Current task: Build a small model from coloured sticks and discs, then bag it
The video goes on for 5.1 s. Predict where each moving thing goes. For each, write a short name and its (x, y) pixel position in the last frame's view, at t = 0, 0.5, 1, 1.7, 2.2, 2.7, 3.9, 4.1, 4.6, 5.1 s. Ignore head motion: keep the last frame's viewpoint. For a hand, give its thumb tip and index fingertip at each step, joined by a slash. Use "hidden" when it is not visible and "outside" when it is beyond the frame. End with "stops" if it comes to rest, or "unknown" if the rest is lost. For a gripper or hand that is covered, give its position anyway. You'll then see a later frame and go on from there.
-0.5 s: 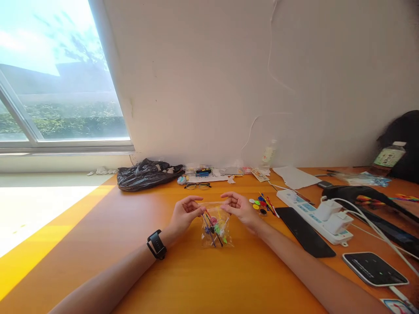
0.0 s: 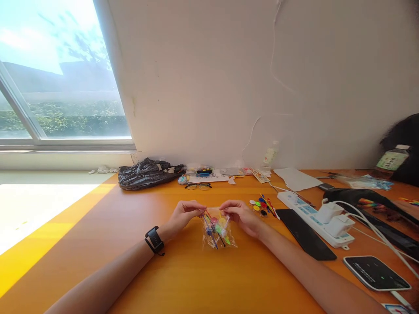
clear plastic bag of coloured sticks and discs: (217, 229) (215, 234) (214, 233) (217, 236) (215, 238) (214, 239) (216, 240) (216, 243) (219, 242) (219, 236)
left hand: (207, 210)/(208, 214) (211, 214)/(209, 214) (209, 215)/(208, 218) (211, 219)/(208, 225) (214, 217)/(212, 228) (213, 219)/(210, 232) (214, 220)/(208, 223) (212, 222)/(210, 228) (216, 226)/(211, 231) (213, 220)/(204, 223)
right hand: (225, 210)/(222, 211) (218, 215)/(217, 216) (218, 212)/(217, 212) (219, 213)/(217, 213) (214, 218)/(214, 224) (215, 216)/(218, 224) (222, 219)/(217, 219) (222, 220)/(216, 222) (216, 217)/(218, 219) (218, 216)/(220, 217)

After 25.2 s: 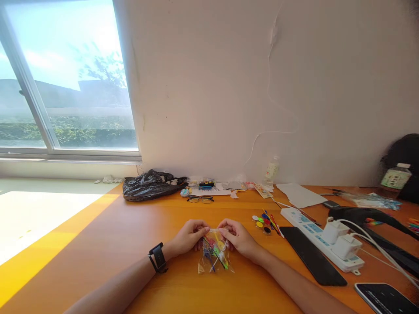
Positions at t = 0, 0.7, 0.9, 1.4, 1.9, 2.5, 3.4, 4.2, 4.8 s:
clear plastic bag of coloured sticks and discs: (215, 251) (214, 257) (213, 256) (214, 259) (214, 260) (214, 260) (218, 249) (218, 199) (229, 186)
left hand: (212, 228)/(209, 239) (214, 234)/(210, 242) (213, 232)/(208, 242) (214, 235)/(210, 244) (215, 236)/(209, 244) (215, 235)/(210, 244) (213, 228)/(207, 239) (202, 212)/(206, 225) (212, 226)/(207, 236)
right hand: (218, 229)/(220, 232) (217, 231)/(219, 236) (218, 229)/(220, 236) (216, 234)/(220, 236) (216, 235)/(220, 237) (216, 238)/(219, 238) (221, 227)/(221, 228) (239, 210)/(233, 204) (225, 230)/(224, 233)

